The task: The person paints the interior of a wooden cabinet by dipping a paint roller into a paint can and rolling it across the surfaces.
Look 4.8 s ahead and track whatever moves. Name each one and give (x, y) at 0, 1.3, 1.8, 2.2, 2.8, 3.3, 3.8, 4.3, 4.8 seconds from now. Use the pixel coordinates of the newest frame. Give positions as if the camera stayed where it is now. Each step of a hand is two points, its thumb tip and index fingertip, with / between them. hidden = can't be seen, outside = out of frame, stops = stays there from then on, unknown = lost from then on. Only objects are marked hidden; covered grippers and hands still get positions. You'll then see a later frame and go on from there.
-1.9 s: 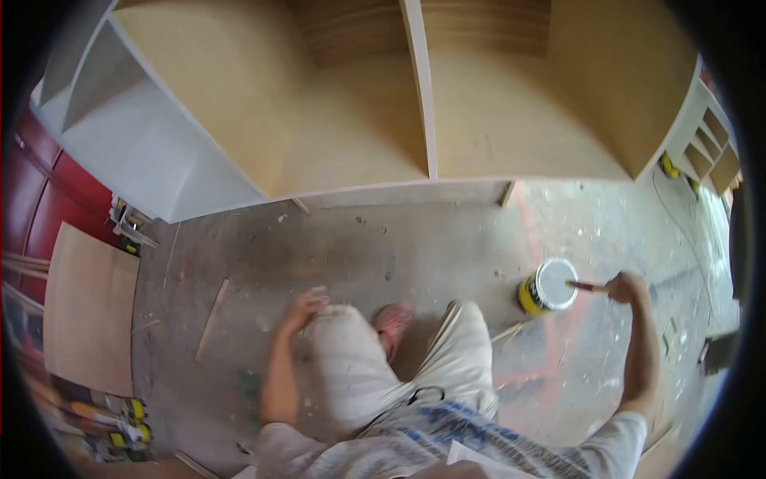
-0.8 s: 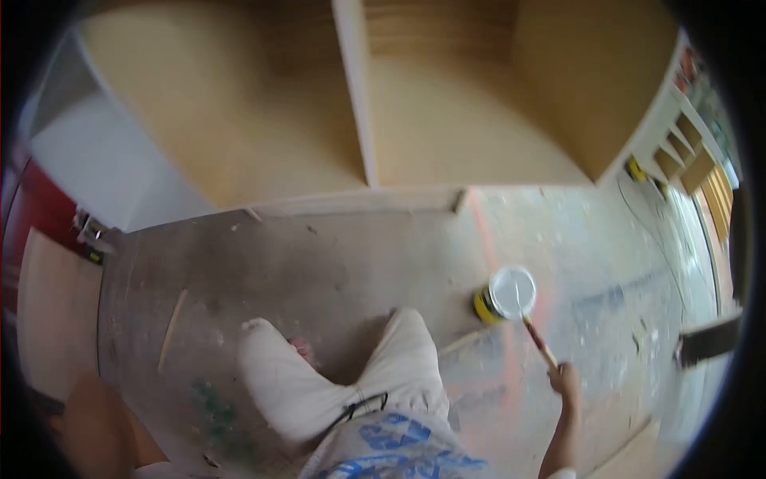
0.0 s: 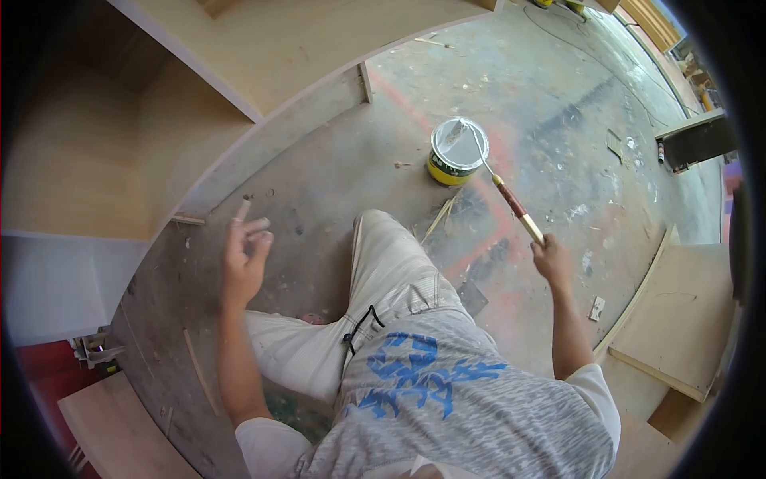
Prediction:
paint roller with red grip and wooden handle: (507, 196) (445, 172) (151, 104) (110, 45) hidden hidden hidden hidden hidden
left hand: (264, 235)/(250, 206) (298, 295)/(293, 273) (272, 310)/(268, 285) (232, 295)/(228, 284) (220, 355)/(221, 356) (177, 219)/(159, 202) (184, 193)/(171, 181) (165, 183)/(157, 168) (163, 188)/(154, 176)
right hand: (534, 242)/(540, 239) (428, 247)/(444, 225) (190, 135)/(200, 113) (137, 61)/(145, 51) outside (111, 8)/outside (89, 45)/(100, 10) unknown

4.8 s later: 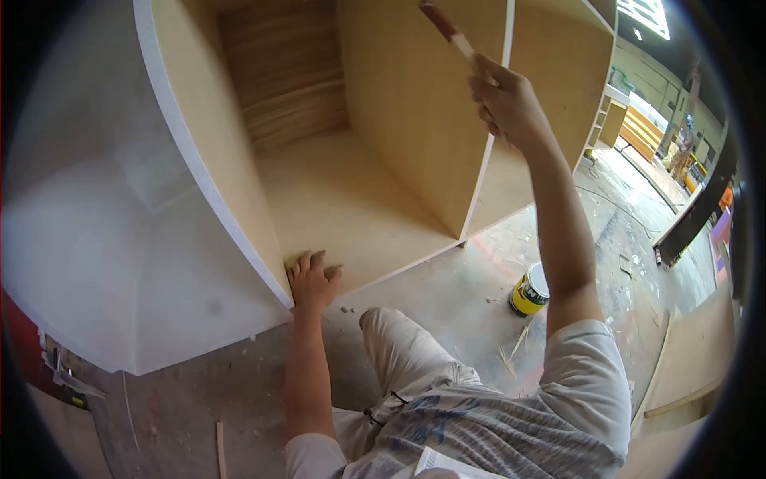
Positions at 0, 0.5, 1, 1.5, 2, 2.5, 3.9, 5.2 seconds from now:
paint roller with red grip and wooden handle: (439, 22) (348, 19) (353, 19) (513, 62) (563, 110) (567, 91) (341, 36) (467, 64)
right hand: (474, 80)/(468, 63) (349, 33)/(353, 32) (360, 48)/(368, 52) (530, 160)/(530, 154) (578, 226)/(590, 179) (582, 196)/(589, 156) (344, 55)/(347, 53) (481, 136)/(483, 108)

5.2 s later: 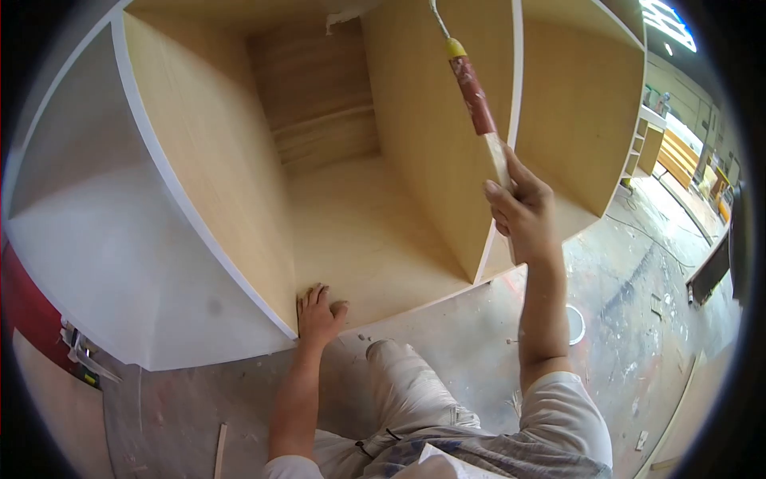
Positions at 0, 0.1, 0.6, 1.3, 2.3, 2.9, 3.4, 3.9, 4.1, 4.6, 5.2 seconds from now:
paint roller with red grip and wooden handle: (472, 93) (495, 102) (550, 131) (588, 139) (362, 61) (352, 51) (413, 81) (615, 152) (661, 217) (361, 97) (364, 39)
right hand: (485, 182)/(492, 146) (507, 200)/(517, 157) (551, 238)/(564, 191) (581, 243)/(592, 201) (371, 85)/(374, 81) (352, 76)/(361, 81) (422, 152)/(425, 141) (564, 264)/(569, 236) (584, 330)/(605, 275) (394, 135)/(392, 110) (374, 55)/(372, 44)

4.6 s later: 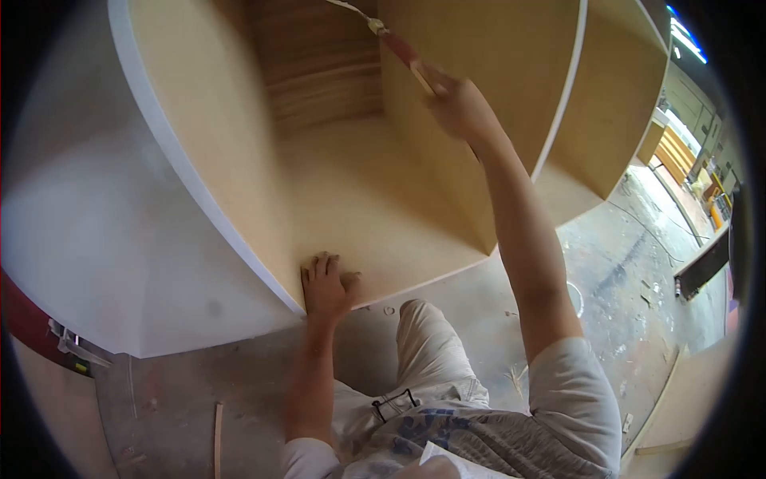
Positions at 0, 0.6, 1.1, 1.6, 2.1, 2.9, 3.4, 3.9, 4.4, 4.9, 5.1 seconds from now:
paint roller with red grip and wooden handle: (397, 47) outside (583, 49) (690, 165) (668, 107) (573, 49) (677, 320) (608, 305) (595, 296) (588, 301) (588, 321)
right hand: (434, 92)/(430, 66) (397, 9)/outside (612, 145)/(618, 102) (688, 297)/(706, 250) (683, 237)/(690, 185) (624, 176)/(626, 127) (664, 364)/(665, 358) (628, 312)/(630, 314) (616, 295)/(618, 296) (610, 302)/(614, 299) (608, 327)/(611, 327)

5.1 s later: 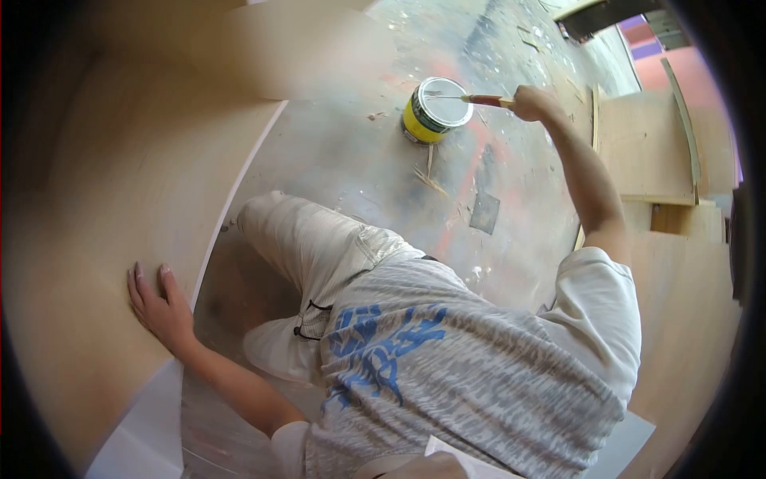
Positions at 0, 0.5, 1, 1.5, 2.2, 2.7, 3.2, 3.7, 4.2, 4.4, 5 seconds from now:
paint roller with red grip and wooden handle: (483, 101) (469, 117) (476, 141) (486, 137) (486, 133) (486, 143) (474, 166) (478, 165) (491, 162) (531, 141) hidden
right hand: (517, 103)/(520, 100) (474, 119)/(493, 121) (491, 161)/(497, 172) (497, 156)/(502, 163) (500, 164)/(502, 164) (498, 167)/(504, 172) (478, 194)/(478, 203) (480, 203)/(482, 206) (471, 193)/(472, 193) (506, 191)/(501, 178) (22, 185)/(44, 158)

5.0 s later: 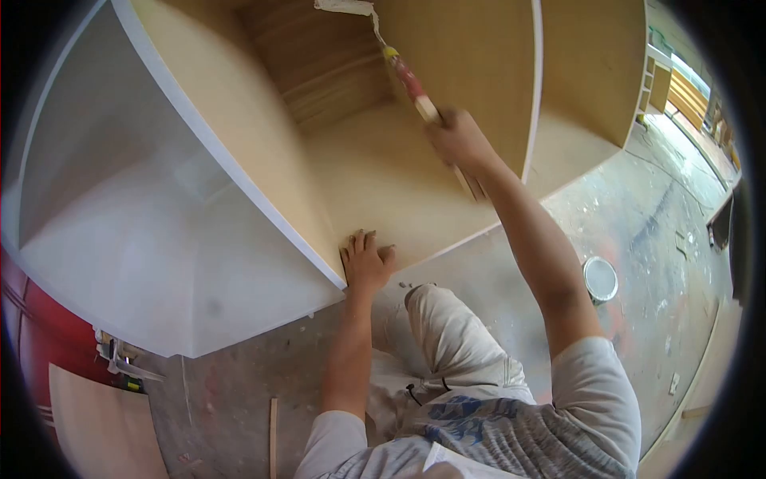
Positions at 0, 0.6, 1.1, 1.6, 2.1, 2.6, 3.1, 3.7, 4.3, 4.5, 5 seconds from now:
paint roller with red grip and wooden handle: (407, 79) (337, 4) (352, 4) (442, 15) (545, 61) (465, 21) (347, 7) (329, 11) (389, 24) (437, 43) (466, 71)
right hand: (427, 126)/(433, 131) (339, 18)/(350, 20) (355, 22)/(366, 24) (466, 66)/(467, 67) (558, 146)/(555, 114) (485, 82)/(481, 81) (350, 22)/(361, 28) (332, 28)/(340, 31) (405, 79)/(406, 58) (454, 132)/(461, 80) (475, 183)/(487, 121)

